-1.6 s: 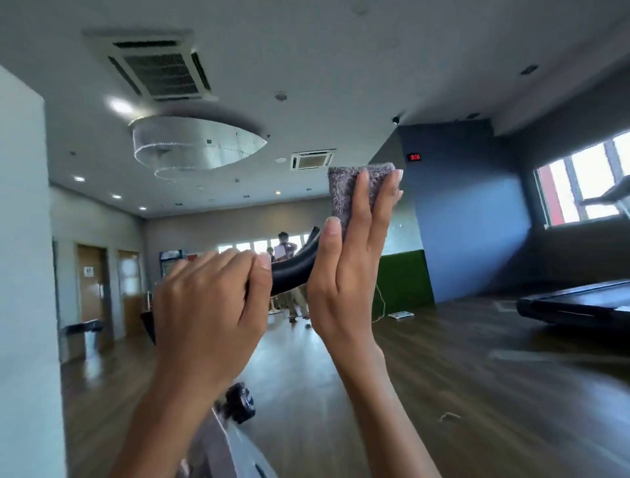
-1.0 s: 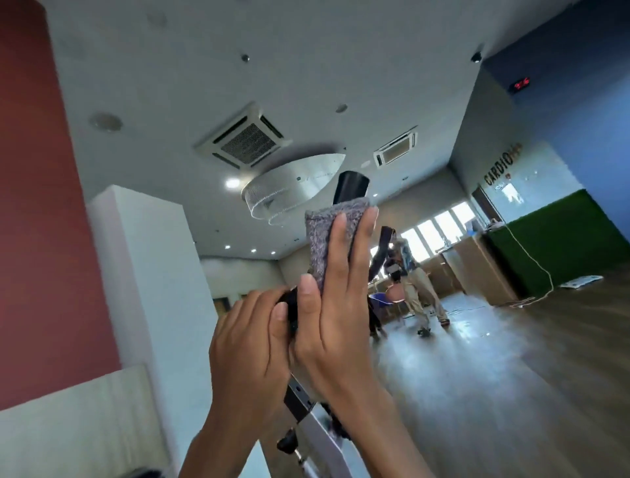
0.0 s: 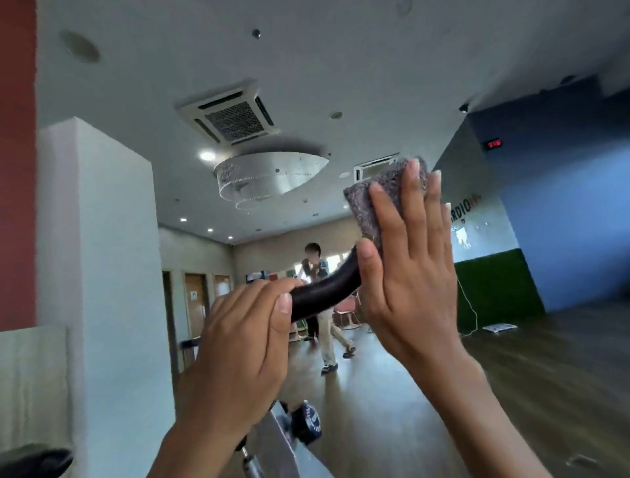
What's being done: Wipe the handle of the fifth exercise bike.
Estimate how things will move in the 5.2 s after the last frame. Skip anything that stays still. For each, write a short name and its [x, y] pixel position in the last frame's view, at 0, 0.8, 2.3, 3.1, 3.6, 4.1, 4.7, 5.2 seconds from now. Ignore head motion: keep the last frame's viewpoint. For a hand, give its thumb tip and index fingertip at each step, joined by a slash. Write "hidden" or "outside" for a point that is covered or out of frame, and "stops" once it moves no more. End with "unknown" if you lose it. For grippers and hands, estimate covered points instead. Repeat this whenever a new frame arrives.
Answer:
grey cleaning rag: [384, 202] [357, 218] [321, 314] [290, 300] [251, 313] [230, 329] [226, 324] [236, 326]
left hand: [278, 290]/[300, 285] [251, 302]/[272, 310] [301, 301]/[283, 274] [318, 294]/[285, 263] [297, 312]/[252, 281] [237, 331]/[205, 308] [231, 335]/[213, 314] [222, 338]/[222, 310]
right hand: [368, 235]/[380, 181] [350, 245]/[350, 235] [374, 239]/[360, 230] [368, 242]/[349, 241] [375, 237]/[349, 238] [313, 283]/[318, 282] [302, 297]/[316, 298] [288, 305]/[291, 306]

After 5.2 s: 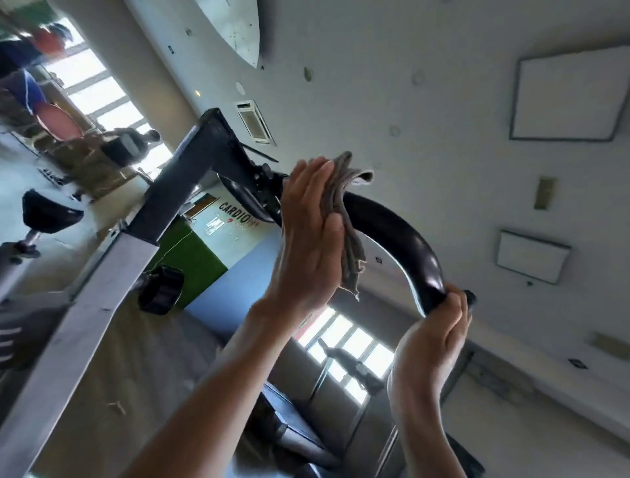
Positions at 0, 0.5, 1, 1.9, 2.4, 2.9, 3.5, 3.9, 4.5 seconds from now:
grey cleaning rag: [345, 212] [387, 223] [413, 246] [436, 312] [429, 313] [432, 302] [415, 273] [400, 243] [343, 219]
left hand: [334, 203]/[326, 162] [402, 252]/[398, 203] [409, 267]/[425, 226] [454, 315]/[435, 283] [458, 305]/[424, 281] [443, 301]/[409, 277] [425, 262]/[378, 239] [413, 237]/[368, 198] [357, 229]/[325, 196]
right hand: [453, 305]/[421, 288] [456, 305]/[425, 300] [454, 298]/[421, 285] [463, 303]/[432, 302] [457, 305]/[432, 306] [449, 309]/[426, 302] [454, 314]/[428, 301] [460, 311]/[433, 305] [452, 311]/[426, 310]

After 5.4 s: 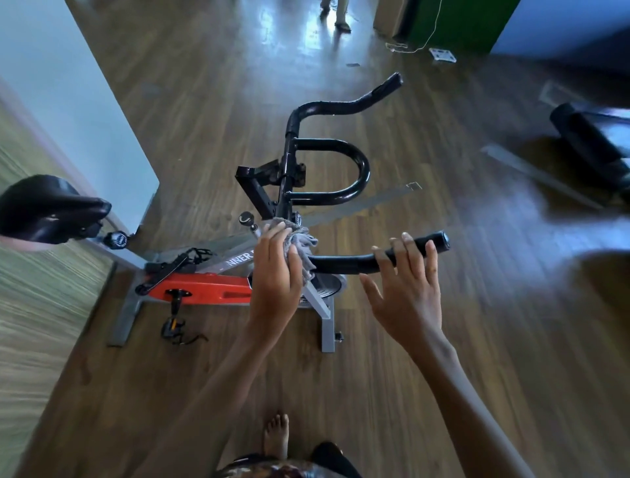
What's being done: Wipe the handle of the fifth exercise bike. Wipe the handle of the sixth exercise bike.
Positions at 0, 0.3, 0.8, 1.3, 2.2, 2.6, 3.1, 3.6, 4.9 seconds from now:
grey cleaning rag: [295, 244] [355, 263] [505, 332] [495, 229] [433, 101] [396, 102] [421, 79] [390, 63] [384, 71]
left hand: [290, 245]/[288, 231] [347, 263]/[344, 243] [505, 321]/[488, 317] [495, 218]/[479, 222] [436, 92]/[422, 106] [398, 95]/[390, 113] [438, 75]/[427, 82] [397, 54]/[389, 65] [390, 62]/[385, 75]
right hand: [367, 273]/[383, 254] [402, 293]/[395, 284] [545, 332]/[524, 330] [530, 243]/[521, 246] [441, 103]/[436, 107] [392, 82]/[381, 99] [372, 59]/[372, 69] [351, 54]/[354, 65] [342, 100]/[333, 118]

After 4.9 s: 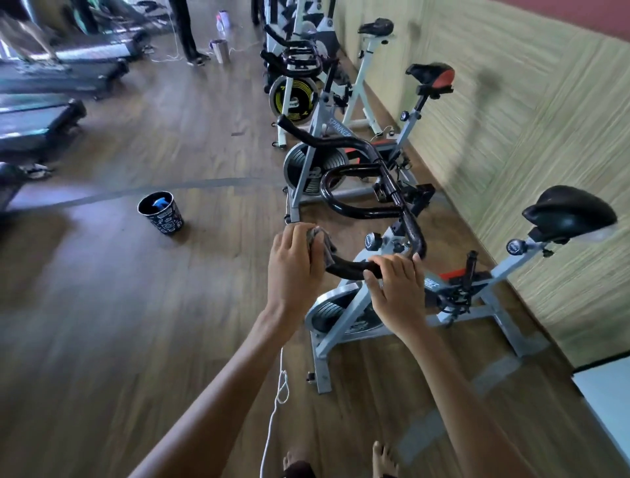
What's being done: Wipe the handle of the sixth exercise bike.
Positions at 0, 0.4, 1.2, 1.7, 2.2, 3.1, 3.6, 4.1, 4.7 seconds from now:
grey cleaning rag: [320, 246] [278, 254] [280, 259] [358, 267] [339, 270] [324, 275] [335, 276] [341, 261] [351, 270]
left hand: [315, 234]/[318, 239] [328, 246]/[326, 248] [333, 247]/[324, 253] [358, 259]/[350, 259] [351, 278]/[327, 262] [335, 275]/[296, 272] [351, 277]/[317, 275] [358, 274]/[349, 250] [361, 279]/[355, 260]
right hand: [370, 269]/[373, 264] [384, 272]/[373, 259] [388, 269]/[374, 260] [378, 267]/[375, 264] [389, 273]/[377, 258] [392, 279]/[378, 260] [391, 280]/[379, 258] [392, 280]/[377, 259] [398, 281]/[378, 266]

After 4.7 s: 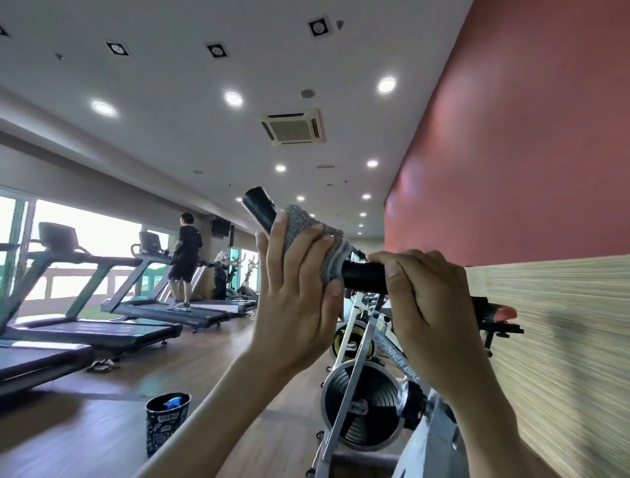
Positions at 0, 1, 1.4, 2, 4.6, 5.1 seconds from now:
grey cleaning rag: [315, 241] [390, 273] [340, 268] [321, 291] [435, 303] [378, 311]
left hand: [332, 268]/[325, 232] [393, 296]/[386, 250] [345, 274]/[340, 242] [297, 253]/[300, 209] [382, 262]/[381, 218] [302, 231]/[307, 244]
right hand: [396, 265]/[365, 260] [469, 277]/[430, 269] [470, 277]/[431, 276] [352, 280]/[353, 250] [465, 297]/[472, 260] [361, 254]/[373, 262]

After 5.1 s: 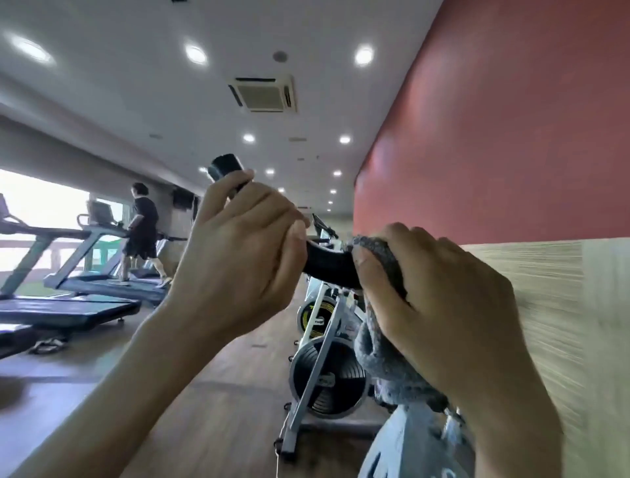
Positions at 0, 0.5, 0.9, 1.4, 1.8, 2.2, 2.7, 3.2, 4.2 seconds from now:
grey cleaning rag: [382, 315] [369, 273] [331, 274] [436, 315] [427, 285] [432, 293] [430, 287] [441, 272] outside
left hand: [289, 214]/[293, 229] [298, 214]/[291, 244] [290, 213]/[287, 240] [387, 259]/[364, 286] [377, 260]/[365, 277] [379, 254]/[367, 278] [383, 254]/[369, 276] [310, 252]/[312, 252] outside
right hand: [366, 246]/[374, 255] [363, 252]/[379, 267] [346, 277]/[351, 264] [411, 258]/[404, 268] [413, 257]/[430, 259] [424, 270]/[437, 265] [420, 262]/[434, 260] [432, 261]/[457, 270] outside

